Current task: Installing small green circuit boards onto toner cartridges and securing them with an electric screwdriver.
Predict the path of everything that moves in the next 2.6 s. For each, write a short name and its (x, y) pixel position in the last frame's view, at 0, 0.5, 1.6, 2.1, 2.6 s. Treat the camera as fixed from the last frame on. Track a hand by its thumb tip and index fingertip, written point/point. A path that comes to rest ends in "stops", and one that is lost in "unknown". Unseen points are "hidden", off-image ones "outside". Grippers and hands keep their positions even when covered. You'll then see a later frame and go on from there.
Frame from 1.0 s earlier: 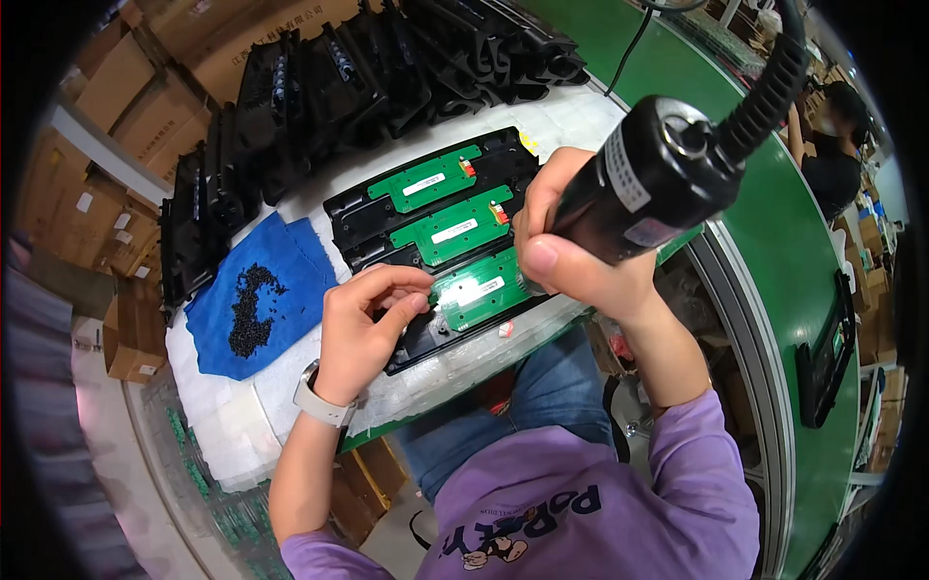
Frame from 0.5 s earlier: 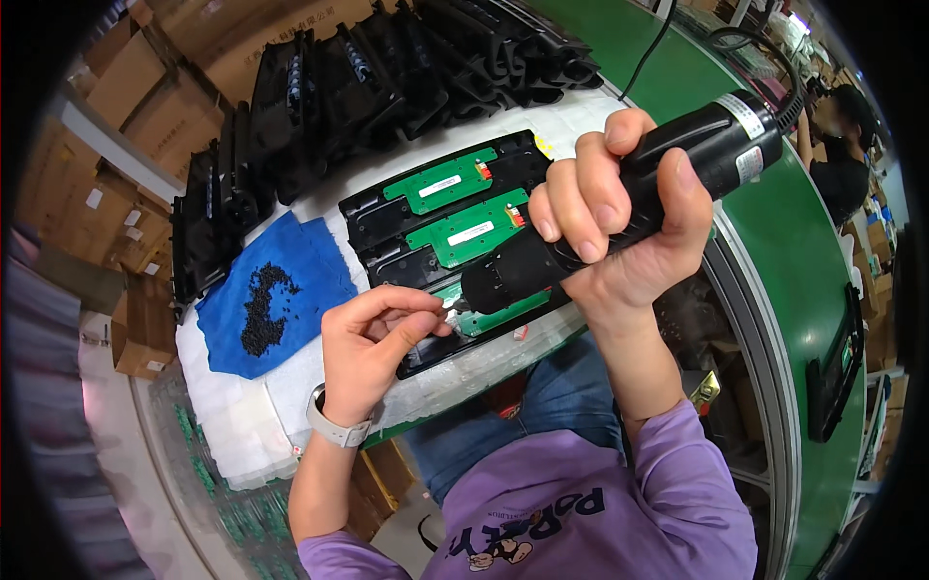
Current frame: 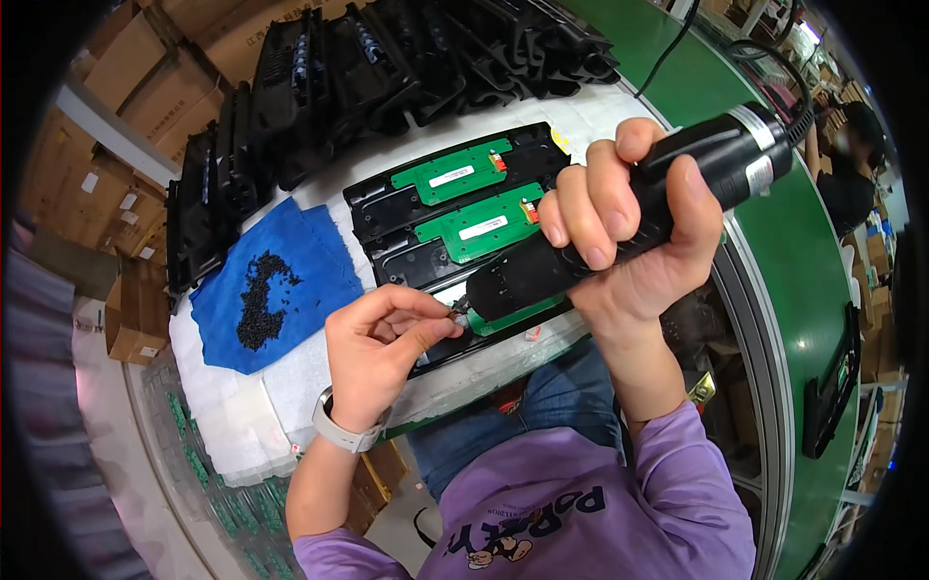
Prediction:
black electric screwdriver: (631, 212) (698, 142) (647, 136) (650, 138) (656, 159)
black cartridge panel with green circuit board: (493, 320) (493, 320) (493, 320) (512, 255) (491, 226)
left hand: (449, 330)/(444, 304) (488, 362)/(485, 301) (480, 355)/(484, 300) (469, 279)/(459, 268) (429, 257)/(437, 248)
right hand: (689, 155)/(640, 134) (675, 125)/(645, 113) (579, 164)/(588, 150) (643, 161)/(655, 144) (551, 144)/(549, 116)

